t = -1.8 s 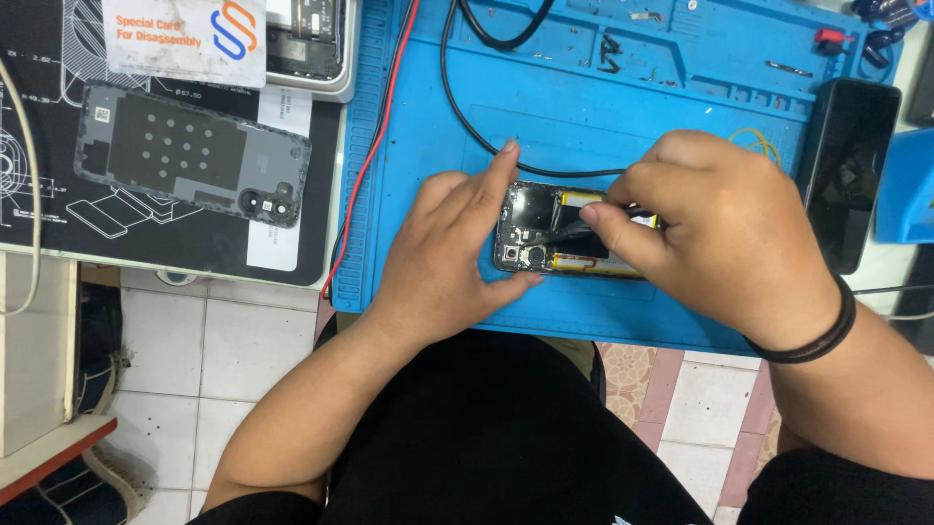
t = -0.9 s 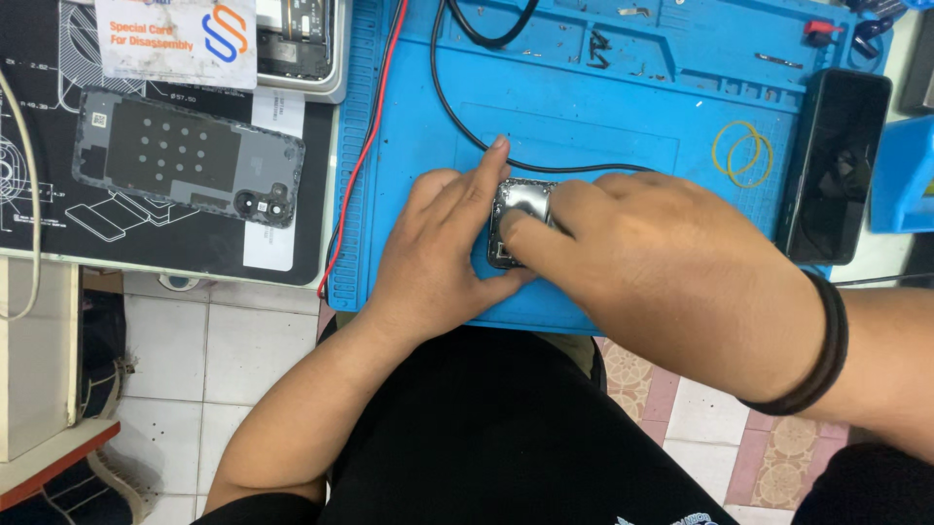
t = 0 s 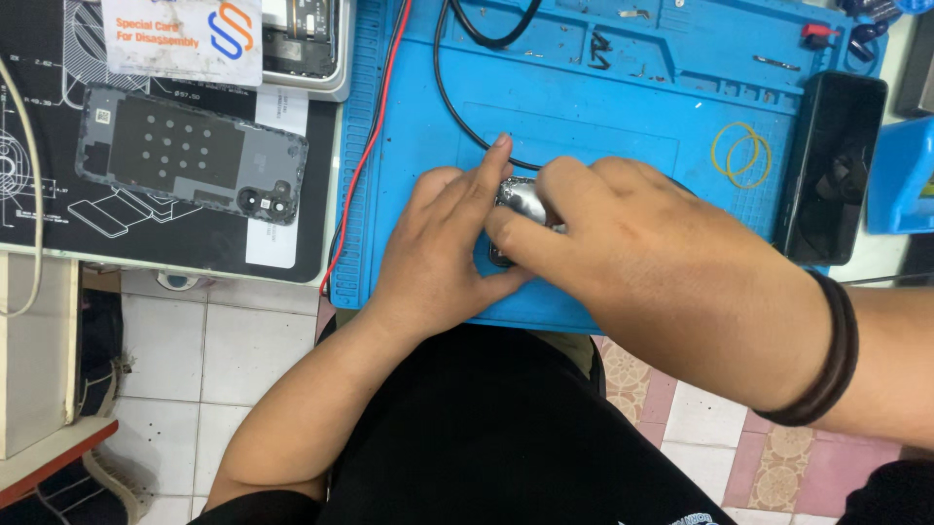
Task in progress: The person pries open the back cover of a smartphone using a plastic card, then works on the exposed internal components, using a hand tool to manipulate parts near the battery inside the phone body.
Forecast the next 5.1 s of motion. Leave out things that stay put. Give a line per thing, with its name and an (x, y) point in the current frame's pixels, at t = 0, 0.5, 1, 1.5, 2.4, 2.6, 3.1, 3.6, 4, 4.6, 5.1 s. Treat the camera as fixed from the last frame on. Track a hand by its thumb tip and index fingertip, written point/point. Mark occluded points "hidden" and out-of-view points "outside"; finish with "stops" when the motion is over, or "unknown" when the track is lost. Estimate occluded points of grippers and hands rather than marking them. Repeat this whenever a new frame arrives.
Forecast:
slim dark metal precision screwdriver: hidden (568, 225) (598, 207) (590, 224) (589, 235) (589, 219) (566, 204) (570, 209) (730, 234) (753, 262) (758, 259)
left hand: (534, 266)/(505, 137) (528, 277)/(516, 151) (527, 278)/(521, 170) (529, 277)/(524, 169) (525, 285)/(524, 172) (526, 283)/(526, 171) (525, 280)/(531, 168) (527, 284)/(528, 166) (523, 275)/(521, 160) (520, 274)/(513, 159) (520, 273)/(514, 163)
right hand: (581, 250)/(526, 214) (603, 250)/(583, 231) (611, 195)/(609, 203) (602, 198)/(609, 223) (601, 217)/(607, 231) (599, 205)/(604, 220) (568, 191)/(588, 196) (585, 191)/(590, 192) (739, 242)/(755, 222) (754, 263)/(787, 260) (760, 260)/(795, 260)

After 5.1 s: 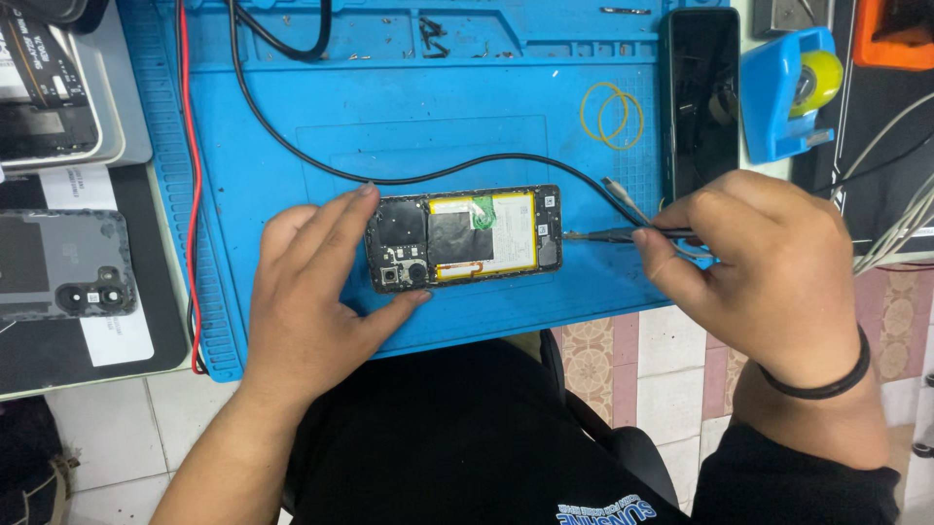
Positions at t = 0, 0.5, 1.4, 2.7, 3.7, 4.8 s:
slim dark metal precision screwdriver: (639, 235) (600, 238) (622, 232) (608, 212) (635, 199) (604, 207)
right hand: (642, 234)/(671, 230) (635, 263)/(628, 227) (652, 260)/(646, 237) (630, 230)/(609, 168) (649, 211)/(643, 188) (637, 230)/(627, 206)

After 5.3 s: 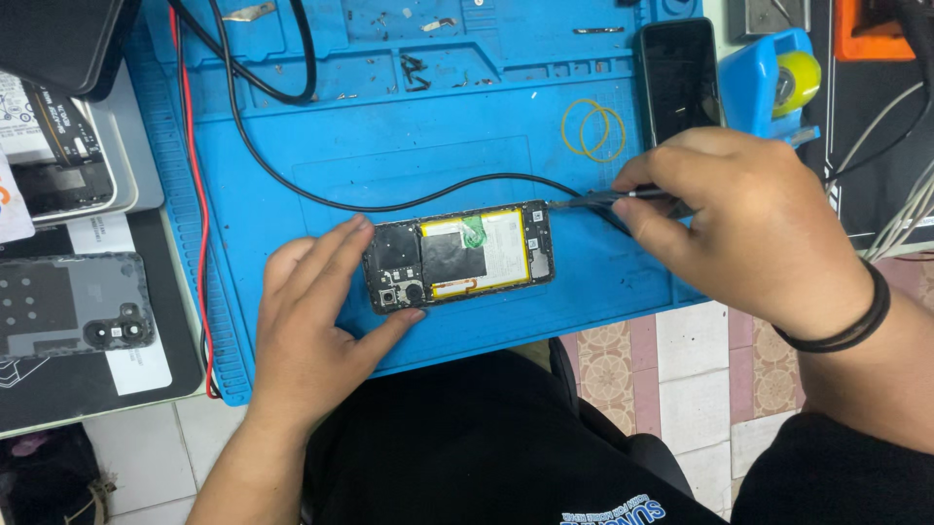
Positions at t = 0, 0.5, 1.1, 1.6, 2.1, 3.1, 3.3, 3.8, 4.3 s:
slim dark metal precision screwdriver: (613, 197) (576, 200) (569, 200) (570, 198) (555, 199) (596, 193) (592, 190) (580, 193) (550, 197)
right hand: (625, 211)/(627, 189) (602, 209)/(593, 178) (589, 218)/(624, 199) (596, 207)/(611, 183) (571, 212)/(579, 160) (607, 210)/(603, 189) (599, 205)/(599, 182) (598, 212)/(590, 191) (570, 198)/(557, 159)

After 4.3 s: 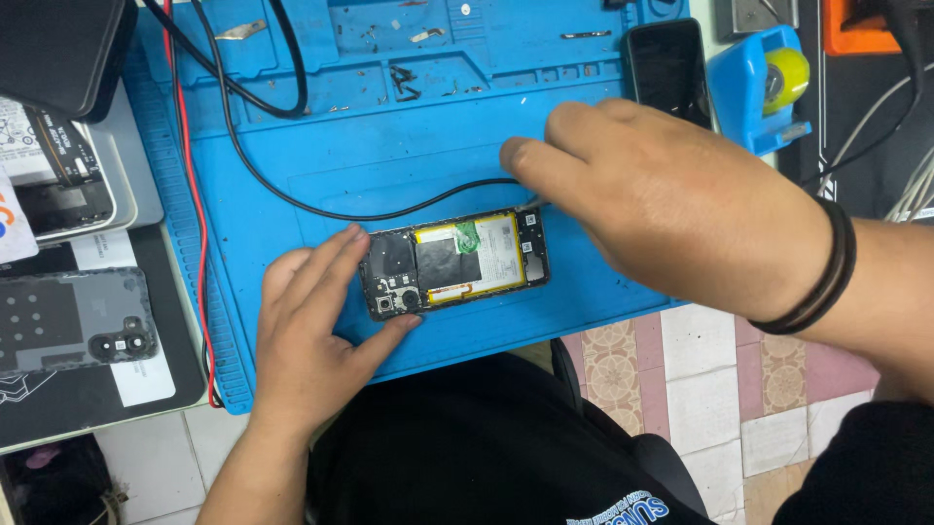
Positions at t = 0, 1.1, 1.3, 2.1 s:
slim dark metal precision screwdriver: (540, 201) (589, 206) (620, 263) (602, 278)
right hand: (560, 202)/(545, 165) (613, 229)/(601, 204) (632, 274)/(635, 250) (619, 293)/(626, 276)

